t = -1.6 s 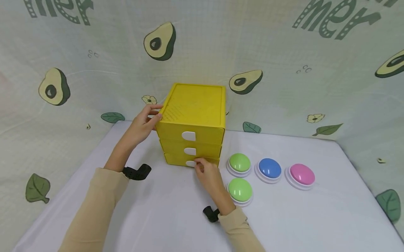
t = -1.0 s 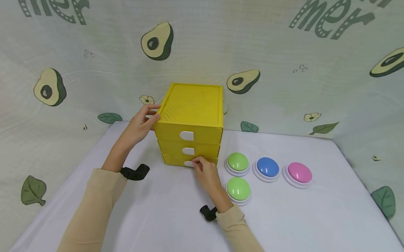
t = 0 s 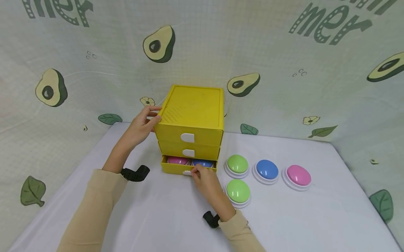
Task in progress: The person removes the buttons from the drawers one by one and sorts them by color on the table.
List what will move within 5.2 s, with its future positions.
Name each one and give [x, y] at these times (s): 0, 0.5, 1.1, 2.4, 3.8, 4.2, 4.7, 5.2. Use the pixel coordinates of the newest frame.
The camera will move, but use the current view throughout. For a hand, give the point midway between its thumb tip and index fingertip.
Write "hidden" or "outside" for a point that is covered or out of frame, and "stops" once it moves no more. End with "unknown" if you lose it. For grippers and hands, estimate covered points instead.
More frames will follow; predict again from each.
yellow drawer with white handle: [187, 169] [187, 172] [186, 180] [183, 194] stops
blue button with white base: [203, 165] [203, 165] [203, 165] [203, 165] [203, 165] [203, 165] [199, 187] [198, 186]
right hand: [192, 176] [192, 180] [190, 189] [188, 203] [200, 193] [199, 188] [195, 191] [193, 194]

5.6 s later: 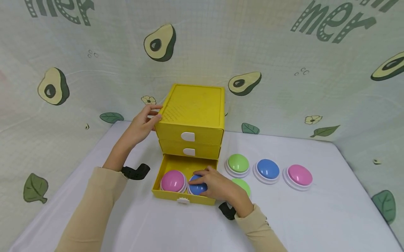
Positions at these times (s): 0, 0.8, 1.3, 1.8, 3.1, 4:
blue button with white base: [199, 185] [199, 181] [201, 175] [205, 177] [255, 189] [273, 197]
right hand: [194, 193] [194, 187] [194, 180] [199, 181] [250, 192] [270, 199]

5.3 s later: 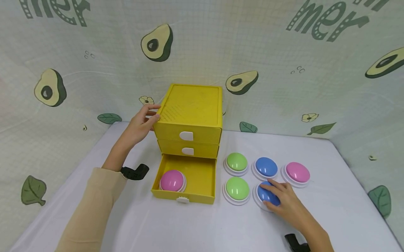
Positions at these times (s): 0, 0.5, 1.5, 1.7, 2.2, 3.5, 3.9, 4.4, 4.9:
right hand: [265, 197] [265, 198] [261, 195] [253, 191] [220, 187] [172, 183] [167, 185] stops

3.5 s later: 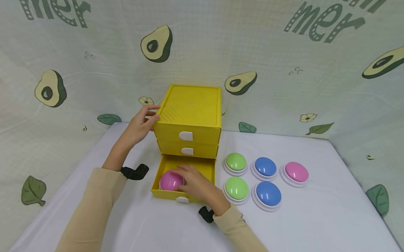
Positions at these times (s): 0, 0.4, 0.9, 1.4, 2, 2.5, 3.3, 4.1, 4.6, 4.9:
pink button with white base: [171, 181] [171, 182] [171, 182] [171, 182] [175, 179] [184, 174] [217, 176] [267, 181] [293, 189] [303, 194]
right hand: [171, 183] [167, 185] [168, 186] [167, 186] [169, 184] [179, 178] [213, 179] [266, 183] [293, 190] [302, 196]

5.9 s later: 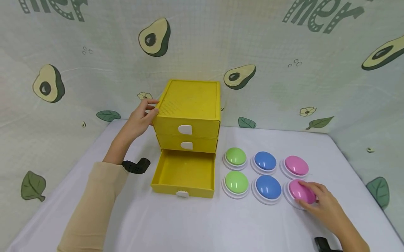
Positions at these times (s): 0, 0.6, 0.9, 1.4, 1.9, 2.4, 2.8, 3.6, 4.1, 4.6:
yellow drawer with white handle: [182, 189] [182, 189] [182, 189] [182, 189] [183, 188] [183, 185] [183, 181] [184, 172] [187, 160] [188, 156]
right hand: [302, 194] [289, 186] [243, 194] [188, 199] [185, 198] [184, 192] [185, 187] [187, 176] [190, 164] [191, 160]

